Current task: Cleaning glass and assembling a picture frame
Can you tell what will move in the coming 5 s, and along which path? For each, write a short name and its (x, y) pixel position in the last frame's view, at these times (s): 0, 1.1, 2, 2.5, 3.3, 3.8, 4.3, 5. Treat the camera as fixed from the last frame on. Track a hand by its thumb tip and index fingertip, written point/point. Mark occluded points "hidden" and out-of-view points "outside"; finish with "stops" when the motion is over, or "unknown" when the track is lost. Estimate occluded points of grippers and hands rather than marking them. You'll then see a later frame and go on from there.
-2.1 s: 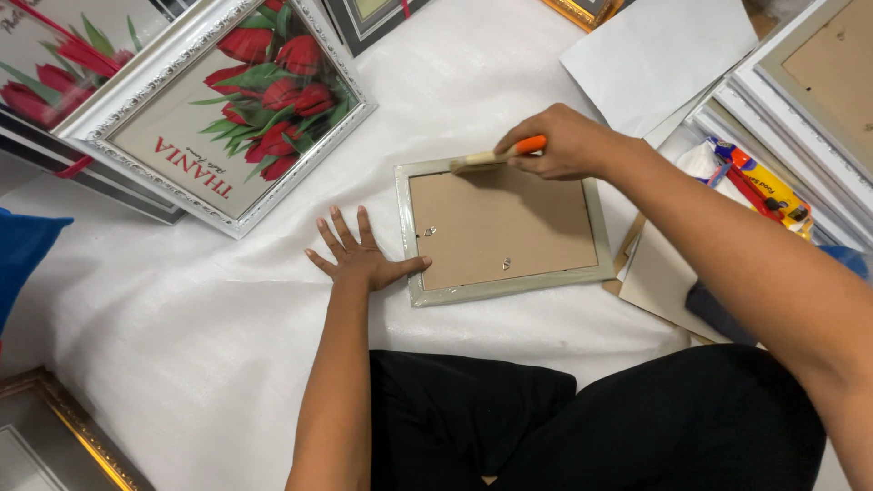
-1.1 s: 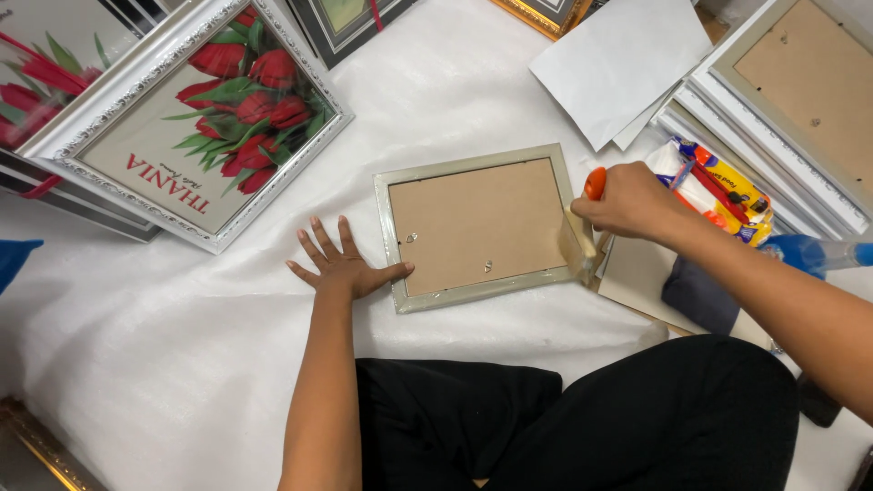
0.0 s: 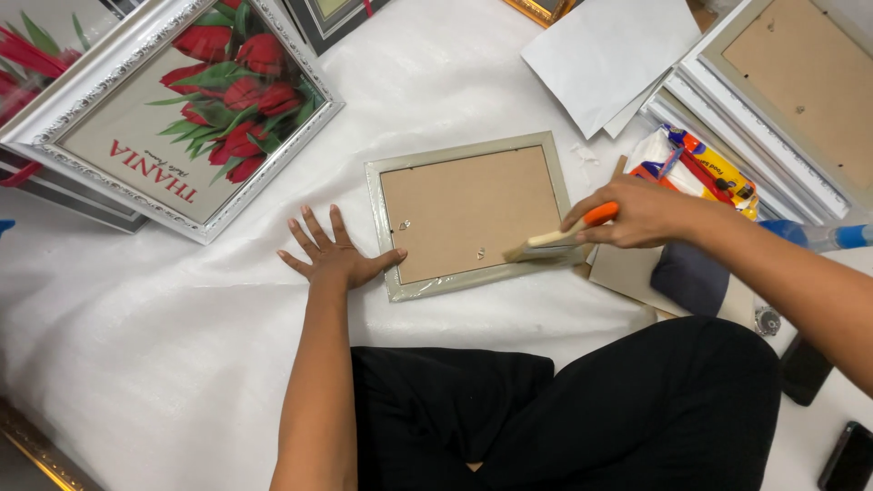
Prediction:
paintbrush with orange-tipped handle: (559, 235) (477, 193) (408, 171) (632, 145) (620, 254) (639, 233) stops
left hand: (402, 249)/(331, 208) (403, 248)/(334, 207) (402, 249)/(332, 208) (403, 250)/(336, 209) (399, 251)/(332, 210) (387, 208)/(350, 210) (392, 225)/(369, 230) (395, 229)/(370, 230)
right hand: (585, 237)/(573, 229) (493, 195)/(484, 184) (414, 173)/(411, 168) (642, 133)/(638, 139) (601, 227)/(617, 203) (569, 169)/(582, 162) (552, 194)/(569, 189) (554, 193)/(567, 190)

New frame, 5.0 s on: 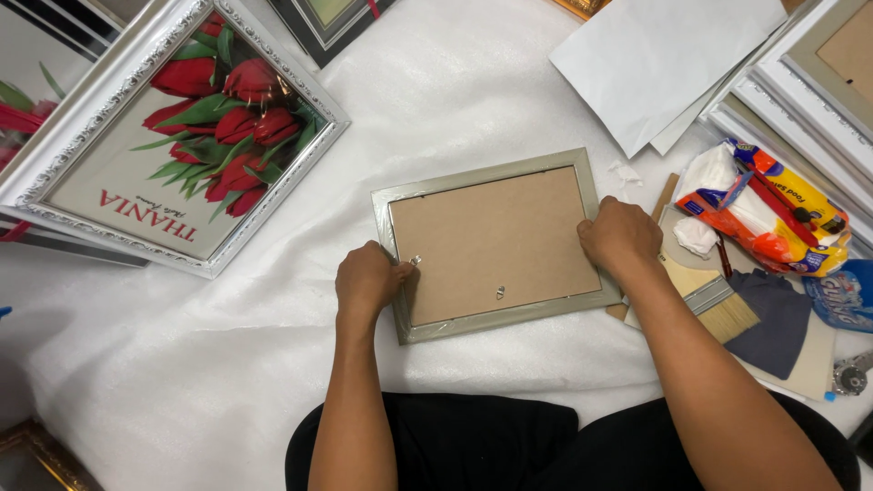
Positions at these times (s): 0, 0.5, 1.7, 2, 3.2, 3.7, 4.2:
left hand: (408, 269)/(382, 267) (403, 273)/(382, 270) (403, 263)/(403, 271) stops

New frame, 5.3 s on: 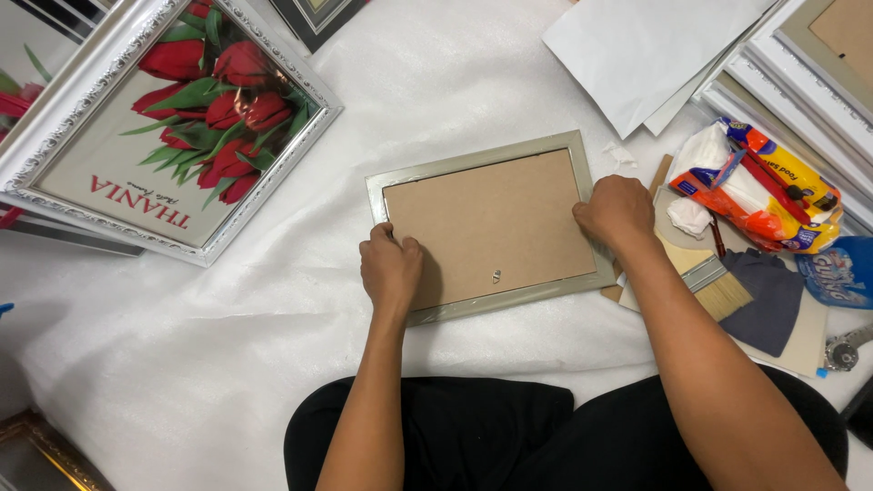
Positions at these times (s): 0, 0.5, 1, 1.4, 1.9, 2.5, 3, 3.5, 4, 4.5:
grey-beige picture frame: (488, 228) (488, 228) (488, 228) (488, 228) (488, 228) (488, 228) (489, 225) (482, 200) stops
brown backing board: (487, 228) (484, 229) (485, 237) (456, 199) (470, 87) (450, 38) stops
clear plastic sheet: hidden hidden hidden (470, 218) (470, 218) (470, 218) (470, 218) (470, 218) (473, 218) (472, 349)
left hand: (409, 245)/(390, 231) (400, 223)/(391, 231) (404, 216)/(408, 221) (339, 201)/(341, 206) (317, 173)/(349, 171) (358, 176)/(356, 176) (391, 215)/(388, 240) (381, 207)/(373, 209) (358, 193)/(330, 190) (369, 200)/(339, 196)
right hand: (587, 208)/(600, 203) (587, 206)/(597, 203) (577, 209)/(598, 201) (571, 182)/(577, 195) (582, 128)/(573, 119) (547, 71)/(590, 56) (579, 191)/(605, 175) (552, 171)/(575, 130) (553, 219)/(554, 217) (576, 347)/(586, 329)

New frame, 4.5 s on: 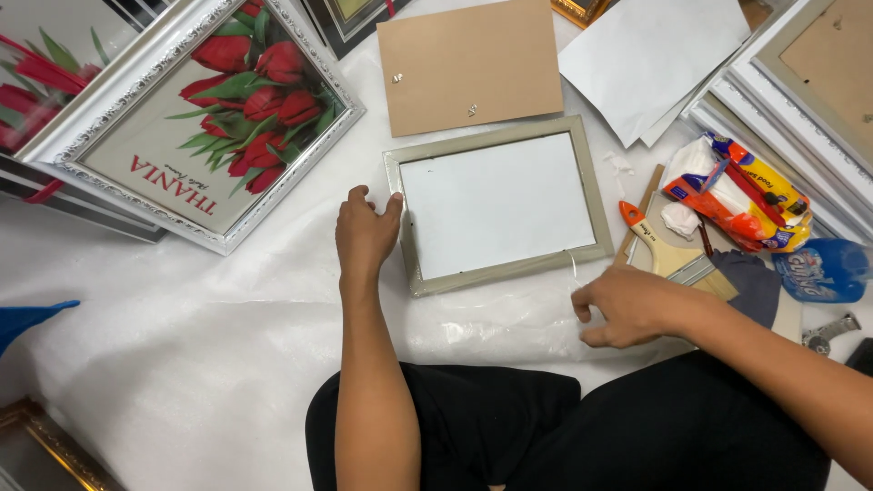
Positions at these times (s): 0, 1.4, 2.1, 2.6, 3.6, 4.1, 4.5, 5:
clear plastic sheet: (498, 331) (522, 334) stops
white paper sheet: (496, 206) (496, 206) (506, 199) (530, 143) (664, 65) (657, 72) (675, 46) (659, 76)
left hand: (396, 198)/(364, 195) (431, 216)/(394, 215) (438, 214)/(404, 214) (448, 191)/(432, 193) (475, 188)/(467, 186) (473, 185)/(465, 185) (470, 182)/(462, 184) (422, 180)/(412, 179)
right hand: (588, 340)/(596, 325) (533, 240)/(575, 205) (541, 230)/(553, 183) (580, 174)/(599, 134) (622, 160)/(617, 160) (654, 156)/(647, 162) (675, 131)/(669, 133) (658, 254)/(673, 249)

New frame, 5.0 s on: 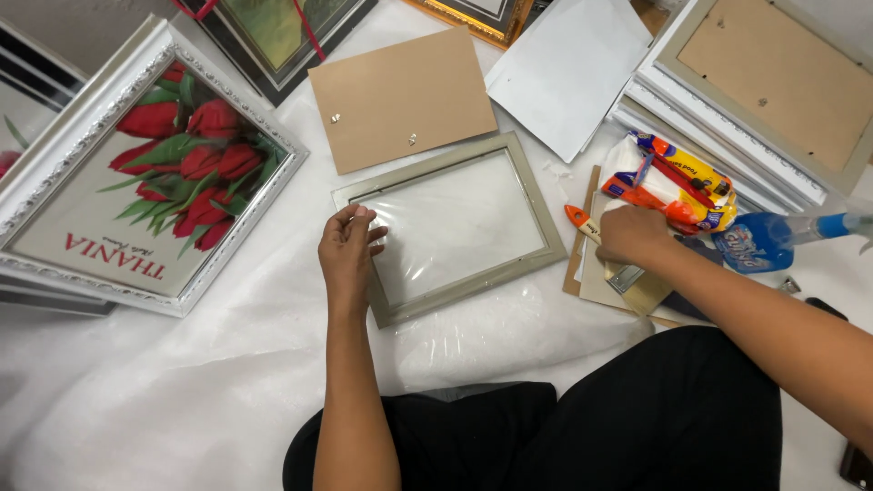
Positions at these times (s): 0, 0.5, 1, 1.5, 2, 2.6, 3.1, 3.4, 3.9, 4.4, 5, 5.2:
paintbrush with orange-tipped handle: (614, 259) (565, 187) (444, 184) (519, 201) (489, 196) (452, 202) (404, 215) (378, 184) (484, 175) (437, 181) (528, 125) (504, 156)
left hand: (364, 207)/(357, 208) (363, 248)/(339, 259) (412, 301)/(347, 229) (391, 282)/(335, 234) (384, 258)/(349, 249) (364, 259)/(356, 261) (367, 269)/(357, 265) (365, 262)/(357, 262) (379, 255)/(357, 262) (384, 256)/(354, 260) (390, 254)/(358, 259) (391, 254)/(358, 260)
right hand: (603, 247)/(616, 240) (567, 177)/(583, 168) (459, 211)/(459, 201) (519, 213)/(545, 212) (491, 215)/(497, 218) (466, 225)/(455, 211) (433, 225)/(428, 223) (411, 192)/(409, 188) (526, 171)/(524, 170) (490, 190)/(483, 189) (548, 134)/(556, 138) (530, 158)/(536, 160)

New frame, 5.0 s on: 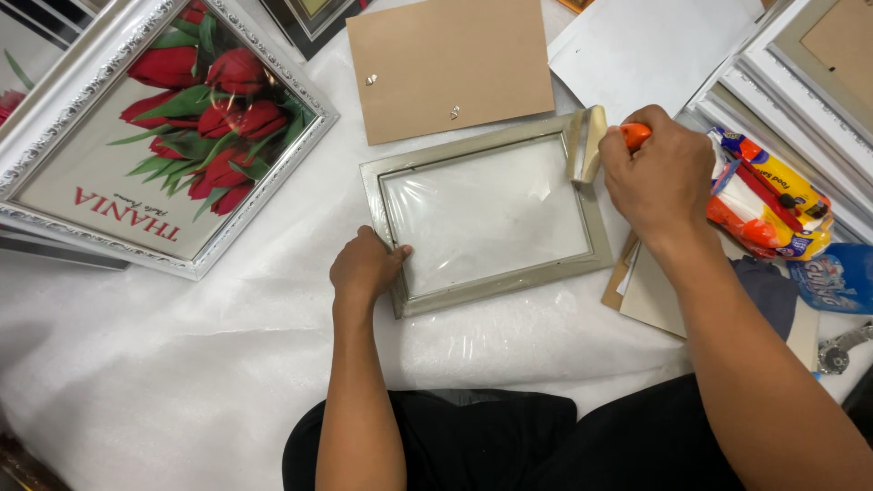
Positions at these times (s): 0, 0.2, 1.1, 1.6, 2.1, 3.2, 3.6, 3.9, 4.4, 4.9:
paintbrush with orange-tipped handle: (600, 142) (562, 183) (522, 210) (460, 261) (571, 198) (601, 168) (592, 178) (584, 136) (448, 259) (430, 202)
right hand: (610, 135)/(618, 139) (585, 163)/(591, 165) (547, 215)/(532, 200) (481, 261)/(472, 248) (587, 196)/(587, 194) (597, 173)/(596, 160) (593, 176)/(592, 172) (582, 132)/(581, 130) (450, 256)/(447, 252) (429, 197)/(432, 193)

